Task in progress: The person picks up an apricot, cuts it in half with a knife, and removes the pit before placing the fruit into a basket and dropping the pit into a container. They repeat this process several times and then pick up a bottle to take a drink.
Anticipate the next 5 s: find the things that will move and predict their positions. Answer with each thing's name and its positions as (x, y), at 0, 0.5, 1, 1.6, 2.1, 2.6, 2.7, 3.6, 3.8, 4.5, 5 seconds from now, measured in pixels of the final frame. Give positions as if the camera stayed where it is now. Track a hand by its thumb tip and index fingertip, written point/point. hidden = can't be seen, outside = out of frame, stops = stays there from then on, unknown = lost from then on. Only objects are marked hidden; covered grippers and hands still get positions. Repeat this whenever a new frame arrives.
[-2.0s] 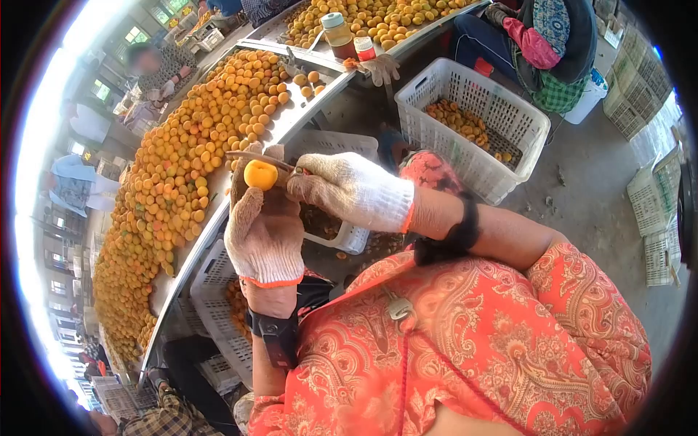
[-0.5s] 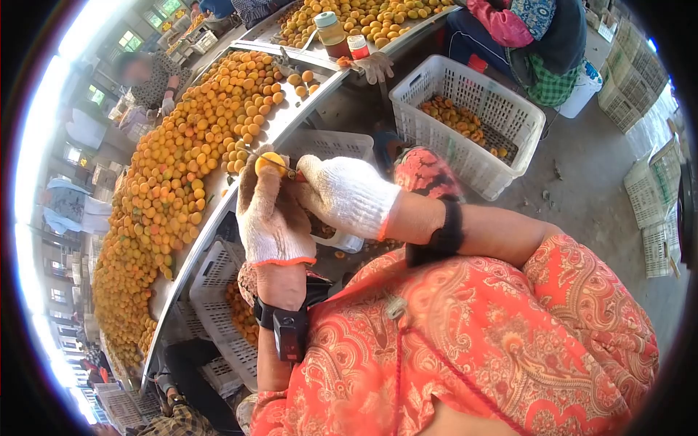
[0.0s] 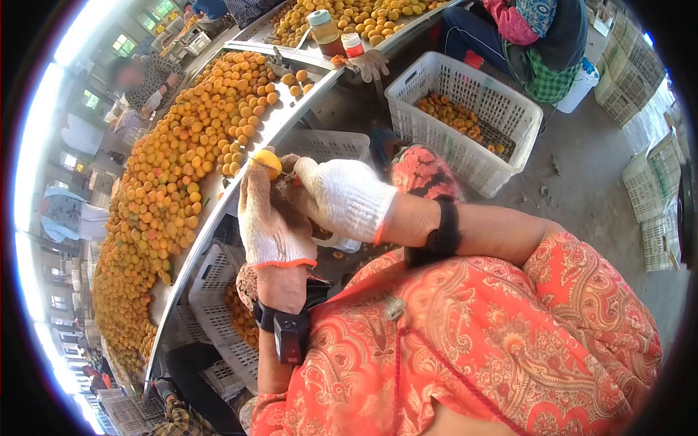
yellow-orange apricot: (267, 165) (245, 170) (273, 168) (255, 175) (256, 177) (255, 168) (264, 165) (291, 168) (285, 170) hidden hidden
red-handled curved knife: (290, 178) (293, 163) (294, 148) (301, 175) (301, 183) (294, 184) (297, 181) (293, 129) (288, 131) (285, 121) (283, 126)
left hand: (254, 166)/(269, 154) (239, 174)/(236, 157) (278, 186)/(258, 148) (250, 191)/(241, 154) (257, 188)/(246, 158) (249, 178)/(242, 149) (252, 177)/(256, 151) (295, 174)/(287, 144) (285, 168)/(287, 144) (289, 161)/(305, 160) (277, 157)/(300, 146)
right hand: (295, 199)/(303, 183) (287, 189)/(305, 173) (279, 180)/(288, 148) (305, 192)/(309, 185) (305, 203)/(316, 195) (294, 204)/(308, 192) (297, 199)/(305, 183) (284, 147)/(295, 151) (280, 149)/(293, 161) (279, 138)/(293, 153) (275, 141)/(291, 150)

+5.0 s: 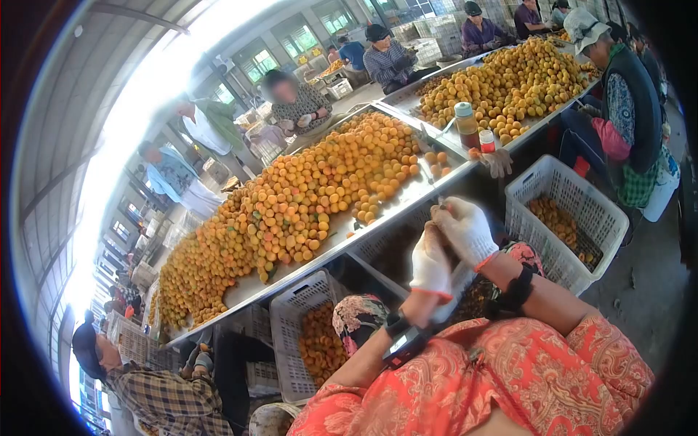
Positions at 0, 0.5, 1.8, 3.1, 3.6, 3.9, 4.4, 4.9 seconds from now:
red-handled curved knife: (441, 202) (423, 231) (449, 223) (503, 210) (500, 220) (500, 215) (507, 195) (495, 197)
left hand: (431, 221)/(446, 219) (421, 237)/(448, 229) (450, 245)/(451, 242) (436, 255)/(434, 229) (440, 253)/(438, 234) (444, 254)/(442, 237) (448, 251)/(445, 232) (447, 255)/(447, 243)
right hand: (434, 210)/(440, 220) (424, 242)/(432, 233) (445, 233)/(445, 228) (471, 211)/(471, 222) (464, 224)/(467, 230) (467, 218)/(464, 228) (482, 179)/(484, 212) (470, 188)/(478, 219)

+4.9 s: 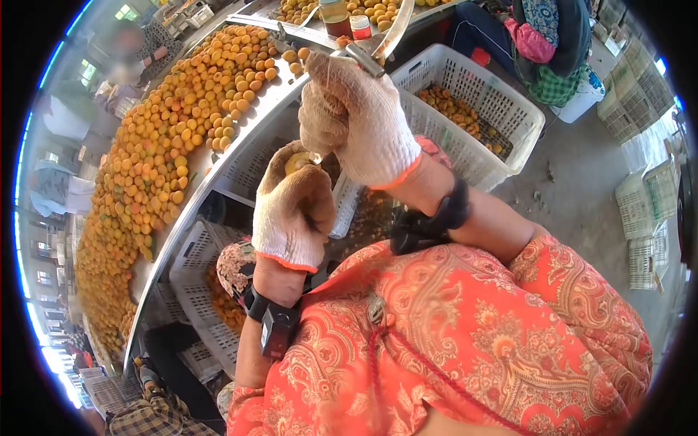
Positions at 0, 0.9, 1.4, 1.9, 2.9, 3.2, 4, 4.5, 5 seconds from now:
yellow-orange apricot: (299, 165) (284, 158) (277, 166) (295, 166) (293, 174) (295, 172) (289, 171) (291, 170) (291, 178)
red-handled curved knife: (366, 61) (293, 80) (310, 66) (326, 66) (311, 77) (318, 71) (323, 54) (322, 63) (315, 73)
left hand: (307, 168)/(305, 149) (298, 158)/(302, 156) (276, 153)/(287, 149) (303, 169)/(308, 152) (281, 151)/(297, 140) (278, 148)/(293, 140) (284, 156)/(281, 142) (276, 154)/(291, 160) (302, 168)/(309, 170)
right hand: (315, 54)/(339, 103) (257, 89)/(267, 104) (262, 71)/(274, 101) (270, 71)/(277, 98) (253, 88)/(275, 115) (260, 78)/(281, 111) (277, 58)/(291, 82) (280, 66)/(289, 90) (262, 76)/(280, 103)

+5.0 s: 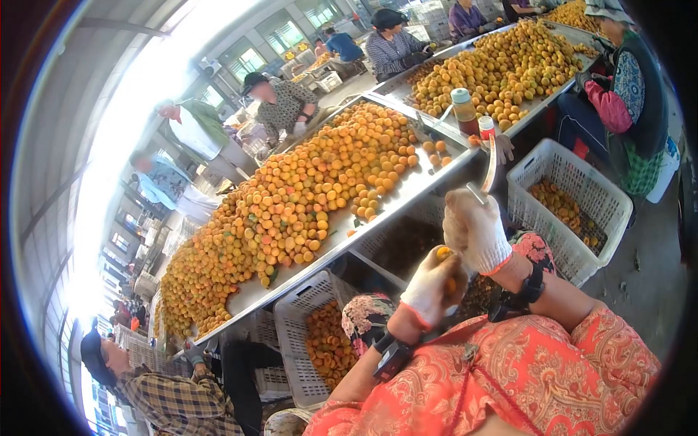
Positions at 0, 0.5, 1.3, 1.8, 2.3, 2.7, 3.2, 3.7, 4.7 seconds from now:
yellow-orange apricot: (445, 259) (456, 263) (458, 268) (456, 259) (455, 268) (456, 266) (458, 263) (456, 260) (463, 256)
red-handled curved knife: (480, 195) (497, 188) (489, 186) (501, 184) (490, 193) (477, 215) (509, 182) (511, 193) (511, 192)
left hand: (455, 254)/(457, 256) (471, 262)/(471, 258) (452, 245)/(462, 258) (467, 271)/(460, 254) (443, 248)/(455, 253) (450, 243)/(456, 240) (446, 241)/(463, 250) (444, 238)/(456, 247) (459, 242)/(463, 248)
right hand: (447, 190)/(457, 210) (478, 176)/(492, 208) (463, 187)/(465, 210) (471, 182)/(470, 195) (461, 197)/(464, 213) (450, 217)/(455, 226) (493, 179)/(479, 203) (482, 189)/(480, 212) (483, 184)/(481, 210)

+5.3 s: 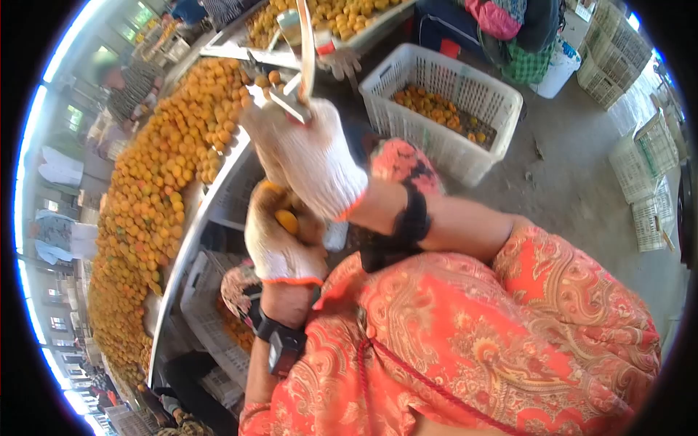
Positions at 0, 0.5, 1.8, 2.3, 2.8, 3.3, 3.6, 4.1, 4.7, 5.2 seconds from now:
yellow-orange apricot: (280, 207) (283, 206) (287, 214) (266, 208) (282, 201) (284, 208) (283, 208) (281, 214) (294, 195) (255, 198)
red-handled curved knife: (296, 108) (305, 102) (316, 101) (313, 101) (281, 160) (318, 96) (321, 90) (286, 114) (324, 93) (267, 149)
left hand: (269, 184)/(282, 188) (265, 188)/(278, 183) (306, 209)/(310, 193) (254, 192)/(279, 179) (290, 196)/(293, 187) (291, 203)/(293, 183) (292, 205)/(291, 197) (291, 207)/(291, 199) (308, 197)/(301, 181) (231, 186)/(256, 187)
right hand: (244, 112)/(256, 143) (262, 99)/(257, 123) (275, 106)/(289, 136) (270, 113)/(290, 134) (282, 174)/(291, 168) (266, 105)/(277, 134) (265, 99)/(265, 122) (226, 133)/(248, 157) (288, 93)/(296, 127) (252, 176)/(267, 164)

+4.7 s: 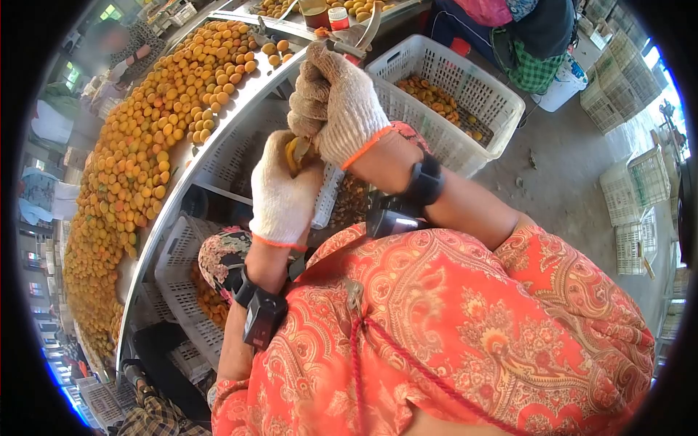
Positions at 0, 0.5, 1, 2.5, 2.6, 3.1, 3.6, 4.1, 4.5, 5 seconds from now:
yellow-orange apricot: (296, 155) (253, 153) hidden hidden hidden hidden hidden hidden hidden hidden
red-handled curved knife: (351, 51) (278, 100) (239, 156) (310, 110) (314, 103) (289, 81) (262, 93) (257, 68) (257, 74) (252, 79)
left hand: (311, 158)/(305, 142) (230, 138)/(257, 141) (211, 142)/(233, 145) (142, 243)/(147, 235) (144, 215)/(153, 207) (215, 157)/(223, 153) (160, 151)/(169, 149) (193, 136)/(197, 130) (199, 136)/(204, 130) (198, 138)/(202, 133)
right hand: (313, 46)/(316, 79) (258, 125)/(275, 116) (246, 165)/(240, 144) (321, 122)/(325, 115) (327, 117)/(332, 111) (302, 89)/(304, 84) (274, 100)/(273, 96) (273, 70)/(272, 65) (269, 76)/(270, 71) (299, 4)/outside

